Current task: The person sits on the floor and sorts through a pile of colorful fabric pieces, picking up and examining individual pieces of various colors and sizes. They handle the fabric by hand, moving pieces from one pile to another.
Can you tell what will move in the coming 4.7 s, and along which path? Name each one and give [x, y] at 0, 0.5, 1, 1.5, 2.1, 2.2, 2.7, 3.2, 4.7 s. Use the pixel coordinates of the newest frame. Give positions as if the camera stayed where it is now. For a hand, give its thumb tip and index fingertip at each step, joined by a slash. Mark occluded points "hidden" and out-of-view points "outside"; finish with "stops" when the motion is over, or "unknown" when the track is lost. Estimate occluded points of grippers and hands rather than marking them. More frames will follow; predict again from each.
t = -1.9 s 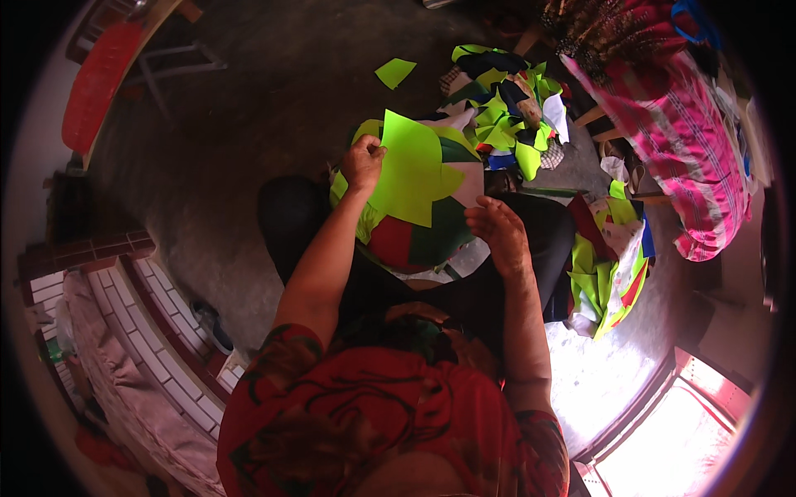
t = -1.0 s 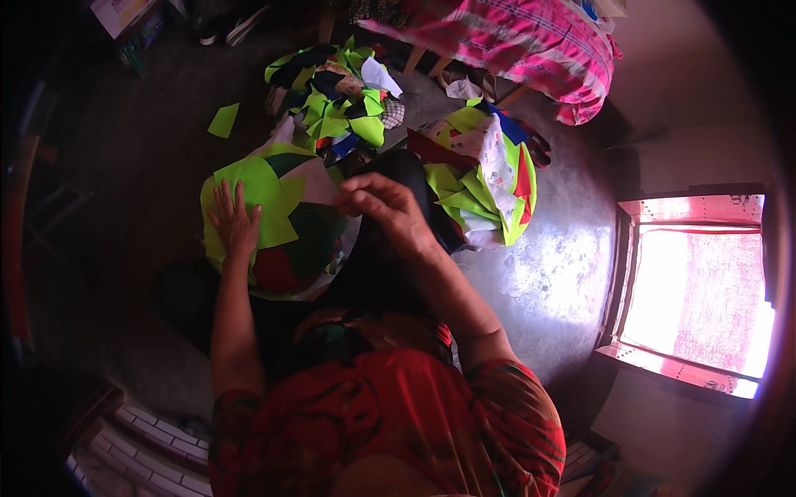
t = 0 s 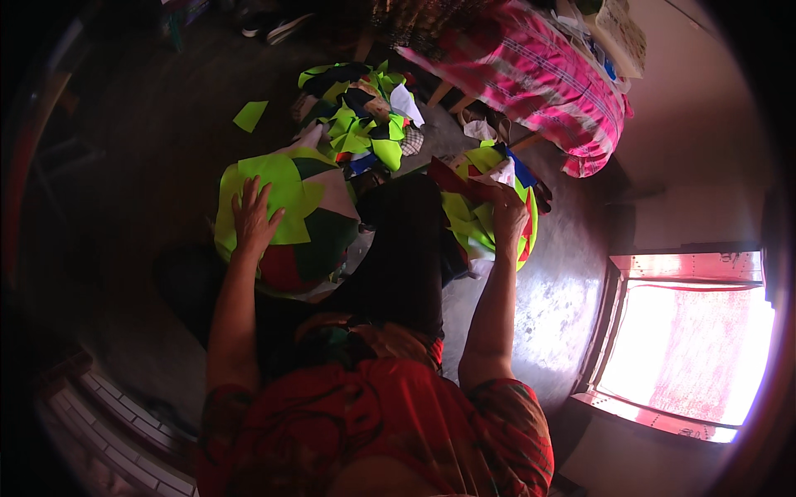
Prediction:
white patterned fabric piece: [500, 175] [501, 175] [519, 187] [363, 212] [303, 152] [297, 123] [282, 180] [312, 135] [321, 193]
left hand: [280, 211]/[268, 184] [280, 211]/[269, 190] [279, 211]/[270, 188] [352, 241]/[338, 184] [294, 141]/[291, 138] [292, 130]/[293, 113] [308, 204]/[313, 199] [310, 151]/[318, 142] [323, 204]/[316, 166]
right hand: [496, 190]/[498, 185] [501, 187]/[502, 182] [538, 179]/[535, 175] [396, 195]/[394, 188] [396, 201]/[399, 184] [401, 208]/[405, 190] [396, 217]/[398, 200] stops

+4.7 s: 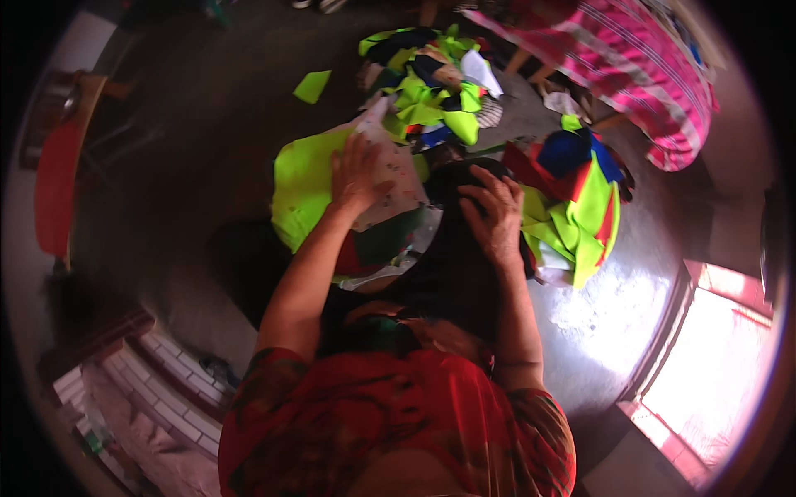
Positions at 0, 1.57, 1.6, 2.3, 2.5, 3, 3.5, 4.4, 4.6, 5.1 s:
navy blue fabric piece: [606, 160] [597, 150] [596, 150] [611, 154] [638, 153] [476, 141] [403, 201] [401, 206] [395, 212] [388, 224]
left hand: [388, 183]/[379, 144] [368, 198]/[356, 169] [368, 198]/[356, 169] unknown
right hand: [466, 202]/[466, 189] [599, 167]/[606, 159] [598, 168]/[604, 161] [637, 161]/[632, 161] [662, 163]/[659, 161] [522, 126]/[521, 122] [421, 188]/[425, 181] [426, 172]/[423, 163] [423, 176]/[420, 167] [421, 179]/[419, 170]

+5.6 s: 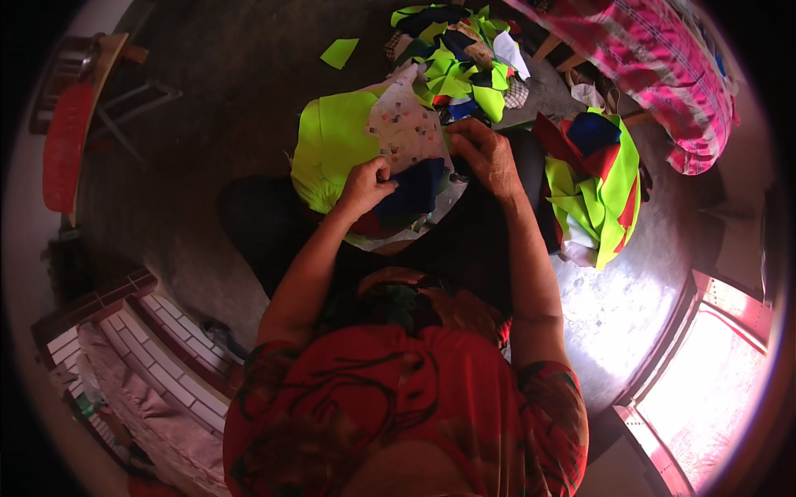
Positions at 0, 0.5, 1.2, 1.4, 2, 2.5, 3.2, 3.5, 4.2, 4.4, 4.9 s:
royal blue fabric piece: [593, 133] [593, 133] [593, 133] [593, 133] [593, 133] [593, 133] [593, 133] [591, 130] [603, 127] [611, 131] [544, 135]
left hand: [393, 186]/[383, 177] [393, 184]/[398, 163] [381, 204]/[390, 183] [381, 207]/[390, 186] [363, 199]/[363, 190] [410, 213]/[425, 182] [413, 217]/[425, 183] [413, 218]/[427, 183] [412, 216]/[428, 183] [412, 216]/[427, 183] [429, 206]/[430, 164]
right hand: [454, 140]/[452, 131] [453, 140]/[451, 132] [451, 144]/[448, 135] [449, 146]/[447, 135] [448, 147]/[446, 138] [442, 151]/[443, 142] [577, 113]/[578, 99] [568, 145]/[580, 128] [601, 138]/[601, 137] [621, 137]/[619, 135] [594, 142]/[584, 136]

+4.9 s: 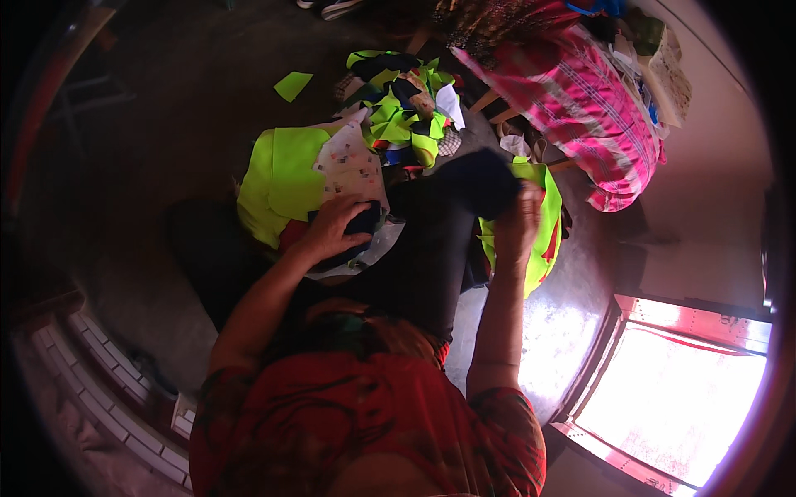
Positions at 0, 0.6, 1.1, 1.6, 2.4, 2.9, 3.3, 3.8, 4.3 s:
royal blue fabric piece: [480, 183] [333, 204] [311, 224] [305, 234] stops
left hand: [367, 243]/[371, 204] [334, 203]/[336, 186] [311, 225]/[316, 198] [291, 232]/[297, 213] [281, 232]/[282, 212] [280, 233]/[282, 214] [279, 232]/[279, 214] [278, 225]/[274, 209] [278, 221]/[275, 205]
right hand: [525, 189]/[516, 184] [417, 197]/[408, 194] [413, 197]/[404, 197] [413, 198]/[403, 196] [403, 201]/[394, 201] unknown

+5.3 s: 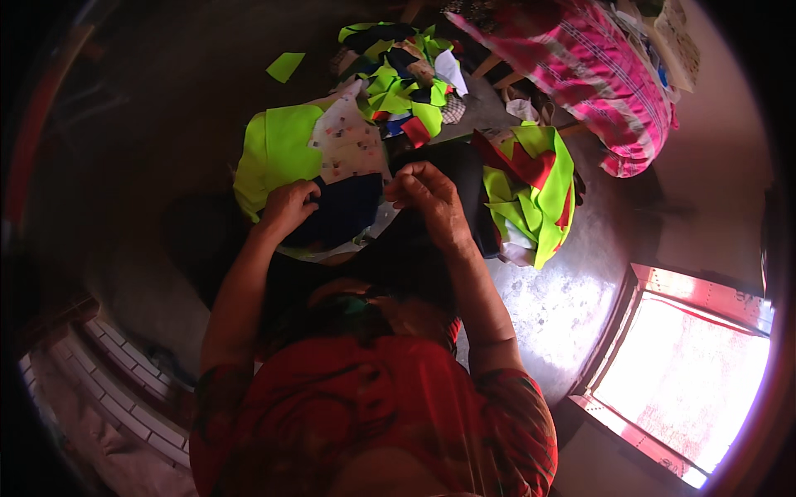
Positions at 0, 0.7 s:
right hand: [409, 177]/[400, 175] [508, 169]/[513, 158]

